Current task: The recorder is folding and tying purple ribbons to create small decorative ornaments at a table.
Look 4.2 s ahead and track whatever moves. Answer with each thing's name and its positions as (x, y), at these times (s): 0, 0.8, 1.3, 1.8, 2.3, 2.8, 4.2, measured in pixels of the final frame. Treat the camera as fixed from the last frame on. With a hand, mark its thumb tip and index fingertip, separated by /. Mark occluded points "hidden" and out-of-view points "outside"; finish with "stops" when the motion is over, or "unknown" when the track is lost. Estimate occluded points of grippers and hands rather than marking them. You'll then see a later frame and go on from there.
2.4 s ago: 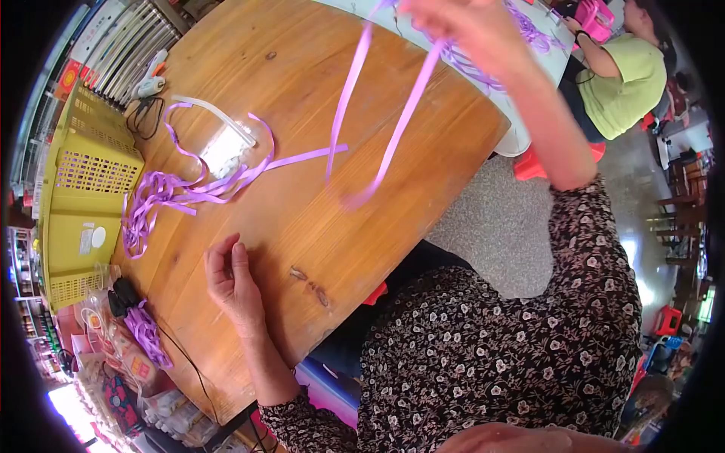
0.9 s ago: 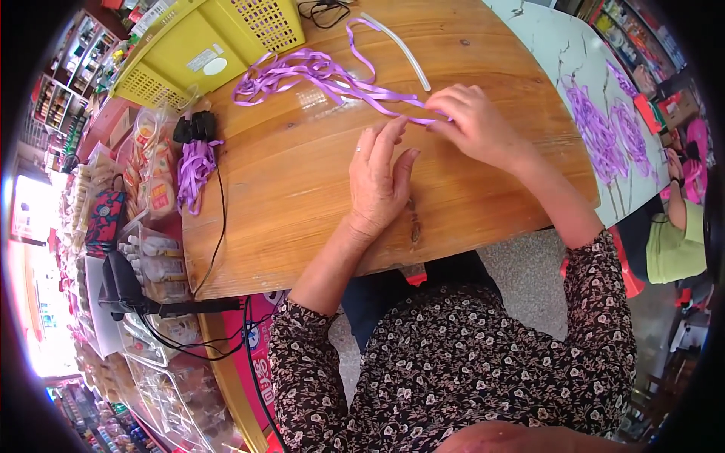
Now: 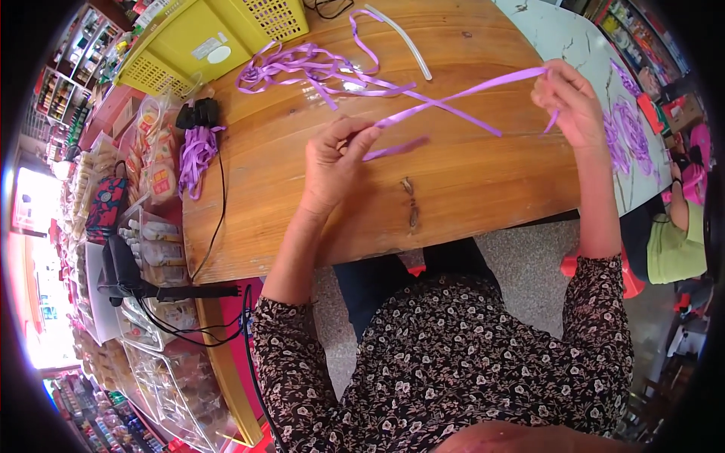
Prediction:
purple satin ribbon: (436, 102) (361, 168) (409, 115) (428, 112) (436, 107) (428, 94) (345, 167)
left hand: (373, 132)/(372, 128) (447, 117)/(449, 114) (423, 114)/(423, 111) (421, 116)/(420, 111) (429, 118)/(428, 112) (415, 107)/(413, 103) (436, 135)/(438, 135)
right hand: (551, 74)/(540, 70) (459, 101)/(455, 91) (466, 92)/(460, 78) (452, 113)/(445, 105) (456, 115)/(440, 100) (461, 108)/(433, 92) (457, 148)/(441, 125)

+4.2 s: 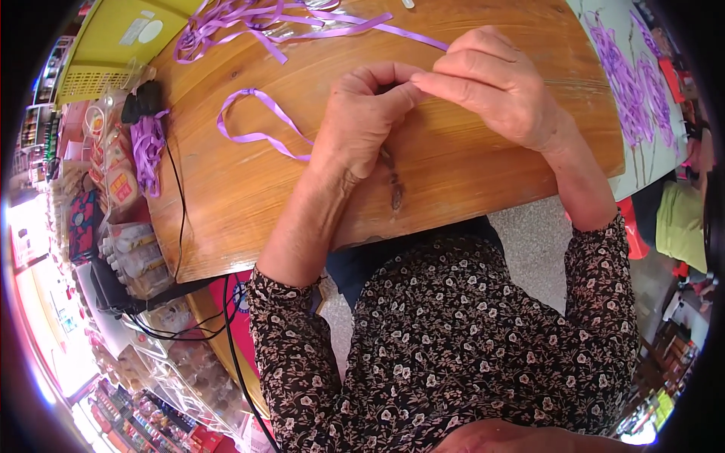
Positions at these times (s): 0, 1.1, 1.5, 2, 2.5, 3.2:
purple satin ribbon: (297, 145) (429, 70) (423, 63) (422, 62) (438, 66) (434, 75)
left hand: (423, 85)/(427, 83) (423, 73)/(423, 65) (412, 70)/(414, 61) (412, 73)/(419, 65) (427, 82)/(426, 70) (425, 77)/(432, 76)
right hand: (454, 104)/(429, 74) (449, 64)/(434, 61) (450, 71)/(450, 55) (446, 76)/(444, 65) (462, 79)/(459, 64) (454, 79)/(455, 69)

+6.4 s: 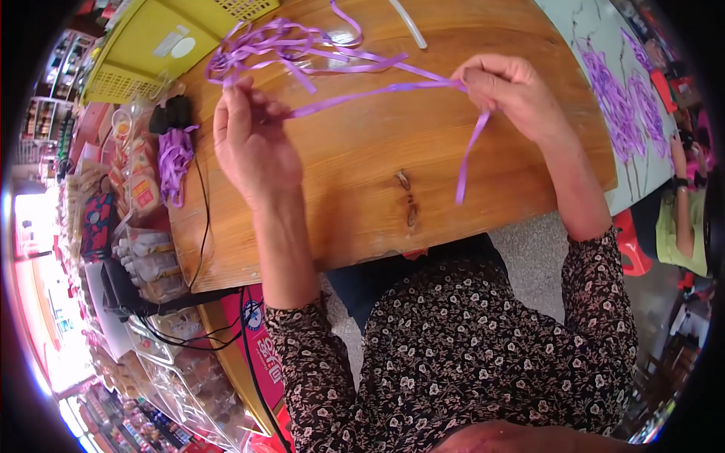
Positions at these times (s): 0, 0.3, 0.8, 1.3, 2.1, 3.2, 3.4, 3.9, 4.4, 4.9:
purple satin ribbon: (385, 89) (396, 121) (437, 87) (347, 115) (442, 85) (437, 98) (431, 94) (430, 82) (428, 88) (428, 105)
left hand: (229, 87)/(247, 79) (273, 96)/(231, 94) (424, 95)/(426, 94) (421, 90)/(419, 67) (428, 94)/(428, 85) (421, 90)/(417, 83) (426, 94)/(421, 90) (429, 100)/(428, 91) (422, 96)/(425, 94) (429, 104)/(429, 105)
right hand: (468, 73)/(451, 87) (462, 84)/(452, 92) (468, 82)/(457, 70) (448, 101)/(438, 93) (468, 75)/(457, 72) (456, 110)/(444, 99) (452, 108)/(434, 96) (445, 97)/(432, 80) (441, 102)/(433, 83) (461, 93)/(448, 86)

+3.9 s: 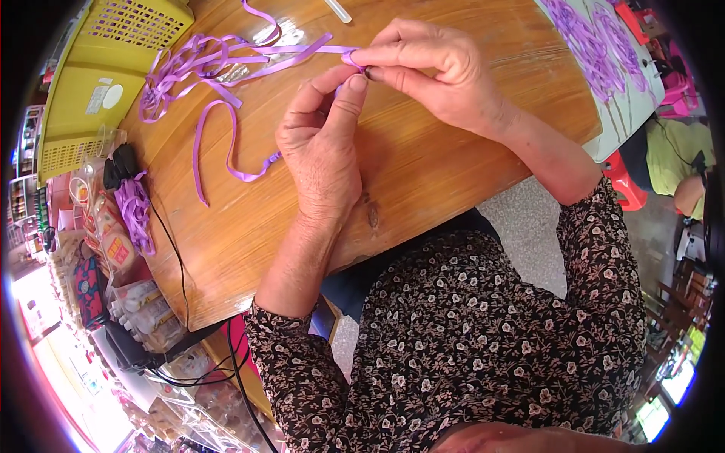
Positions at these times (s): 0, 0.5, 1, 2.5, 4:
purple satin ribbon: (352, 61) (350, 70) (357, 89) (369, 73) (368, 76)
left hand: (357, 82)/(354, 71) (346, 81)/(350, 76) (359, 86)/(361, 87) (365, 87)/(362, 75) (353, 80)/(365, 77)
right hand: (375, 74)/(352, 59) (371, 81)/(355, 62) (393, 64)/(373, 61) (386, 63)/(380, 69) (396, 75)/(390, 66)

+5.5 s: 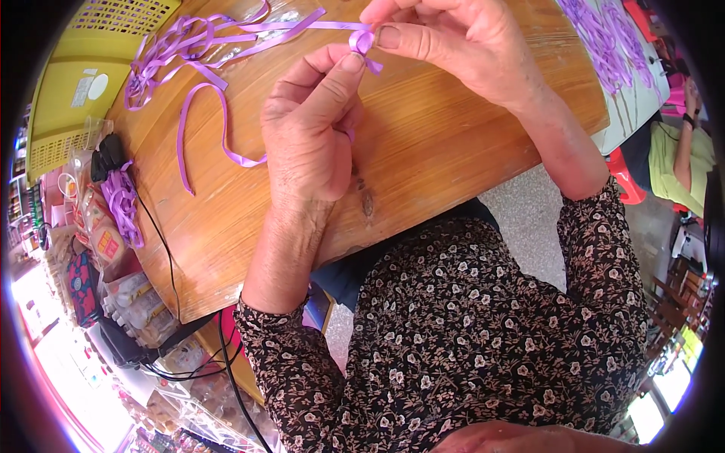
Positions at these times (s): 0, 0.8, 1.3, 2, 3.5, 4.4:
purple satin ribbon: (361, 43) (351, 51) (344, 53) (352, 26) (358, 59) (364, 53)
left hand: (350, 56)/(354, 53) (347, 55)/(357, 58) (332, 56)/(340, 53) (337, 47)/(333, 34) (357, 60)/(360, 65) (360, 60)/(357, 51)
right hand: (387, 47)/(377, 26) (380, 52)/(362, 44) (386, 49)/(364, 44) (408, 29)/(372, 3) (384, 37)/(362, 38) (383, 41)/(376, 46)

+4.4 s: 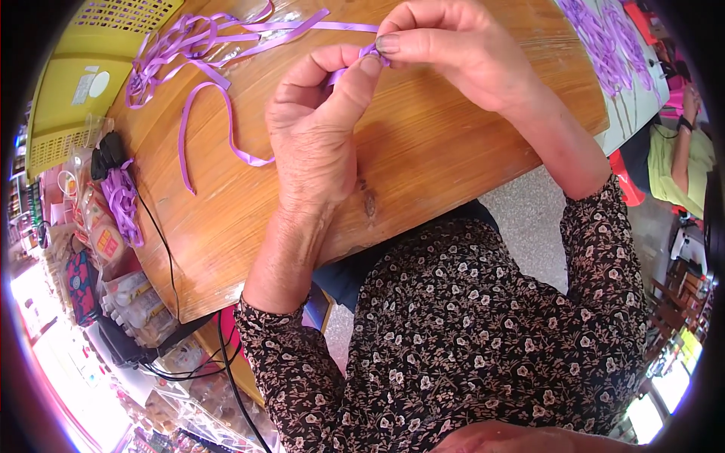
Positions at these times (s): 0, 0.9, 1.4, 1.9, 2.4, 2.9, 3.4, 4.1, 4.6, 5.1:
purple satin ribbon: (372, 53) (369, 47) (382, 54) (385, 42) (381, 62) (371, 47) (361, 43) (374, 44) (366, 49) (356, 42)
left hand: (367, 60)/(364, 51) (361, 62)/(365, 50) (372, 61)/(373, 46) (372, 60)/(369, 46) (366, 57)/(375, 53) (347, 55)/(353, 53) (327, 47)/(330, 46) (339, 56)/(342, 54) (336, 57)/(334, 61) (324, 55)/(322, 59)
right hand: (391, 42)/(383, 46) (403, 51)/(389, 28) (417, 63)/(412, 55) (419, 42)/(409, 32) (396, 72)/(368, 43) (404, 27)/(400, 26) (411, 34)/(405, 18) (398, 41)/(378, 18) (407, 26)/(403, 25) (412, 18)/(405, 16)

